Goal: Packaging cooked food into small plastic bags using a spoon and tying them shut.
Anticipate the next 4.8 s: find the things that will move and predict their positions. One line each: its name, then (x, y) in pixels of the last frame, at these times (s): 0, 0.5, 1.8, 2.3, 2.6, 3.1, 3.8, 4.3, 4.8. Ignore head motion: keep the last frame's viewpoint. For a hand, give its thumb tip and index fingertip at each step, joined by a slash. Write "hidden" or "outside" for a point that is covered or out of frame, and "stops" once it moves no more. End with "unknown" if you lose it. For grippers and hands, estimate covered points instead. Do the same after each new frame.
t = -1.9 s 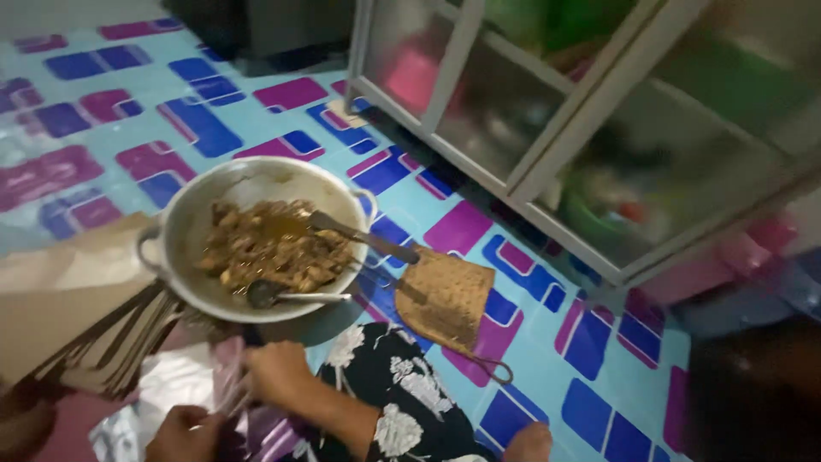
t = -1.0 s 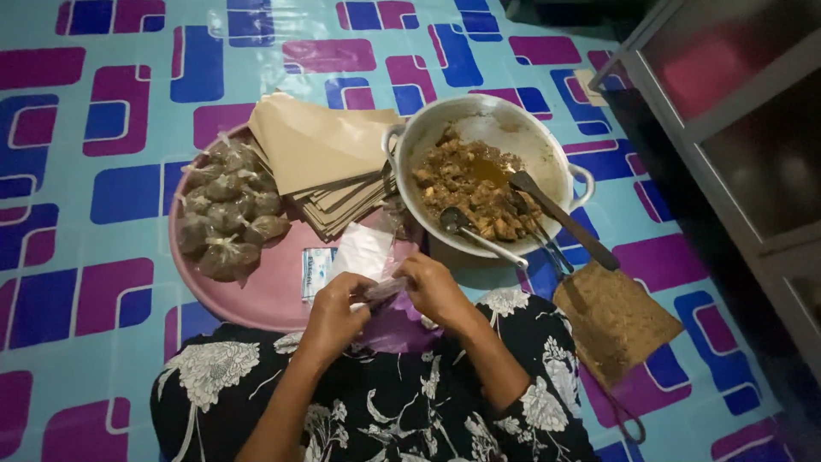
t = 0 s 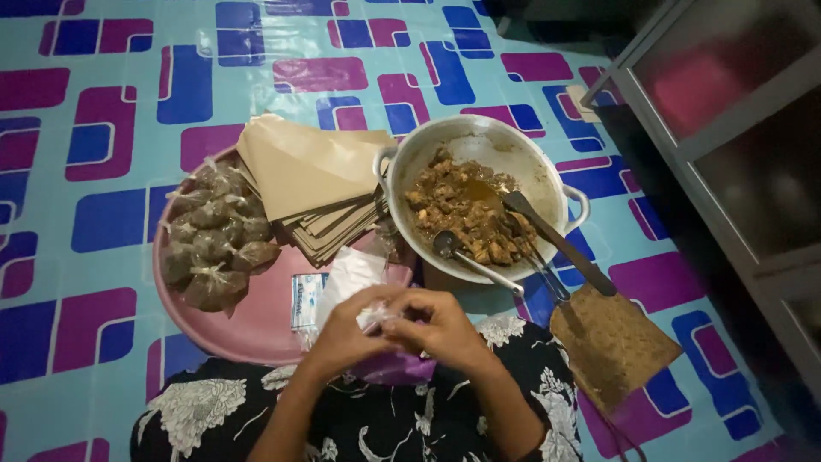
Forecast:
small clear plastic bag of food: (377, 321) (389, 330) (406, 350) (377, 335) (374, 342) (378, 335) (369, 363) (370, 345) (374, 347)
left hand: (411, 355)/(401, 302) (413, 351)/(416, 342) (407, 335)/(420, 366) (386, 347)/(374, 297) (380, 342)/(382, 325) (378, 333)/(384, 329) (378, 331)/(389, 332) (351, 319)/(400, 331) (382, 346)/(388, 340)
right hand: (386, 331)/(388, 324) (389, 326)/(392, 327) (418, 335)/(414, 304) (383, 326)/(384, 327) (378, 331)/(377, 330) (377, 337)/(375, 322) (361, 367)/(358, 362) (378, 336)/(377, 339) (381, 338)/(381, 338)

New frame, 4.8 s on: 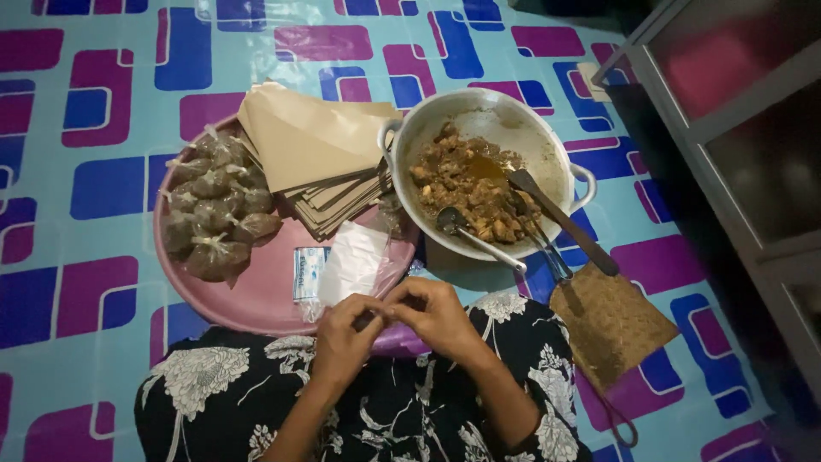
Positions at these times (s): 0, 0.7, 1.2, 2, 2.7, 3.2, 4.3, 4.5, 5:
small clear plastic bag of food: (377, 318) (381, 303) (360, 293) (355, 293) (358, 301) (348, 303) (351, 306) (353, 306) (360, 304)
left hand: (385, 318)/(391, 312) (376, 295)/(368, 287) (354, 264)/(351, 262) (354, 284)/(349, 267) (351, 287)/(352, 284) (347, 286)/(341, 298) (348, 286)/(352, 280) (350, 289)/(352, 283) (360, 290)/(358, 285)
right hand: (384, 309)/(384, 309) (393, 293)/(395, 290) (382, 267)/(380, 259) (379, 289)/(376, 278) (379, 287)/(378, 285) (368, 307)/(363, 290) (365, 300)/(365, 291) (367, 294)/(367, 291) (373, 285)/(373, 291)

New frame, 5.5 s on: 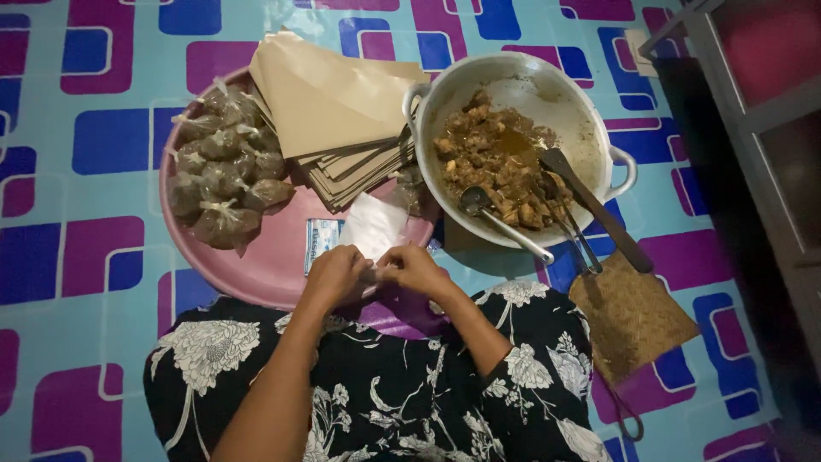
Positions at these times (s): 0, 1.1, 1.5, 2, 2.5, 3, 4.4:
left hand: (369, 263)/(359, 269) (371, 262)/(368, 267) (367, 270)/(365, 264) (364, 267)/(362, 269) (361, 279)/(360, 272) (378, 275)/(377, 261) (382, 253)/(378, 256)
right hand: (379, 277)/(376, 267) (381, 274)/(382, 261) (376, 269)/(380, 270) (382, 271)/(374, 269) (376, 266)/(380, 270) (380, 272)/(379, 271) (390, 263)/(391, 259)

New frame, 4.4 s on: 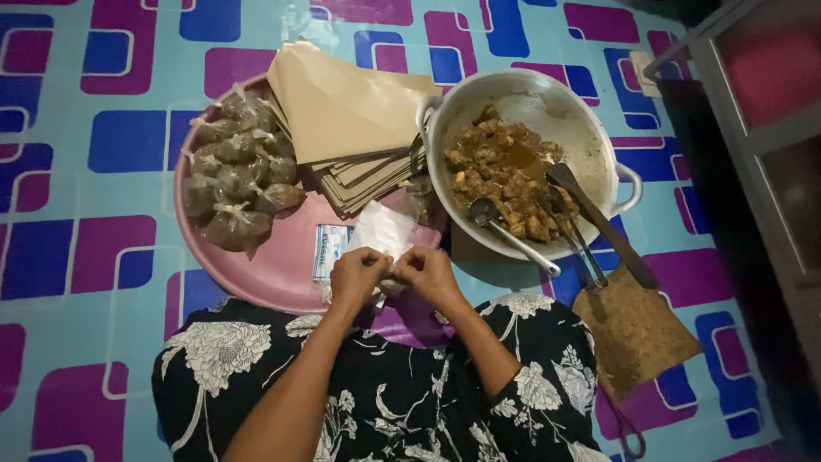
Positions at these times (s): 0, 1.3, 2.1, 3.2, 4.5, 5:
left hand: (390, 260)/(386, 263) (381, 260)/(382, 259) (385, 277)/(388, 275) (391, 278)/(389, 277) (386, 261)/(386, 258) (385, 265)/(386, 262)
right hand: (397, 270)/(398, 267) (384, 273)/(376, 265) (391, 277)/(385, 273) (395, 273)/(392, 269) (399, 271)/(394, 262) (388, 275)/(381, 271)

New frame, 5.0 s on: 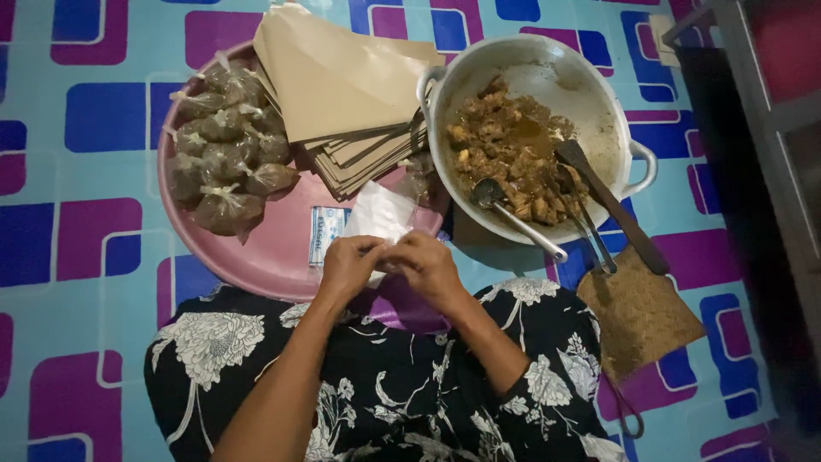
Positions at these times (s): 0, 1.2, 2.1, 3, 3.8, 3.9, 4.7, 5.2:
left hand: (386, 249)/(387, 245) (395, 250)/(390, 257) (390, 252)/(385, 257) (389, 266)/(387, 254) (386, 264)/(378, 260) (383, 265)/(377, 262) (379, 265)/(369, 275) (389, 261)/(371, 275)
right hand: (390, 260)/(382, 256) (400, 254)/(399, 249) (393, 266)/(396, 257) (394, 259)/(393, 257) (380, 260)/(383, 259) (384, 263)/(384, 259) (382, 272)/(378, 269) (387, 269)/(386, 270)

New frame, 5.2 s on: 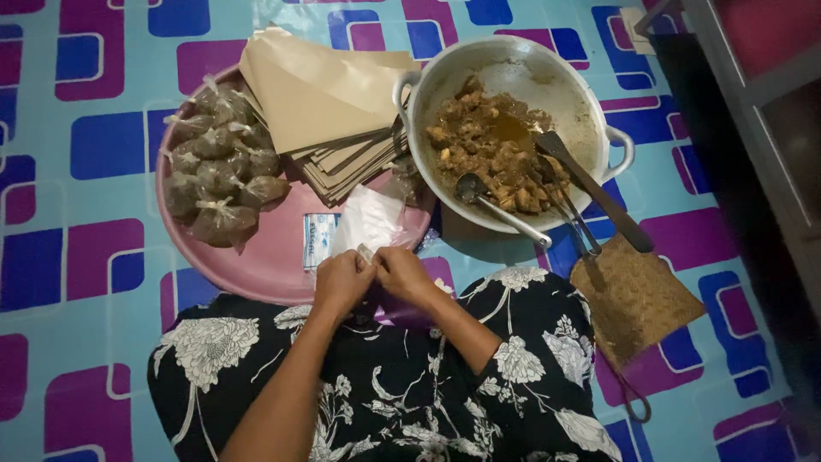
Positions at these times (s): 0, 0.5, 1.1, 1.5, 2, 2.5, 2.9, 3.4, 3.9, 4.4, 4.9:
left hand: (376, 260)/(360, 275) (370, 259)/(359, 266) (366, 263)/(360, 265) (373, 265)/(368, 266) (369, 265)/(365, 265) (366, 267)/(360, 267) (370, 265)/(365, 269) (361, 261)/(359, 266) (363, 264)/(363, 264) (366, 262)/(362, 262) (369, 259)/(372, 243)
right hand: (377, 268)/(376, 270) (377, 263)/(379, 261) (382, 267)/(387, 265) (379, 268)/(383, 269) (379, 266)/(386, 268) (383, 265)/(390, 264) (374, 260)/(381, 257) (369, 263)/(369, 254) (365, 270)/(364, 262) (366, 266)/(365, 259) (373, 258)/(377, 243)

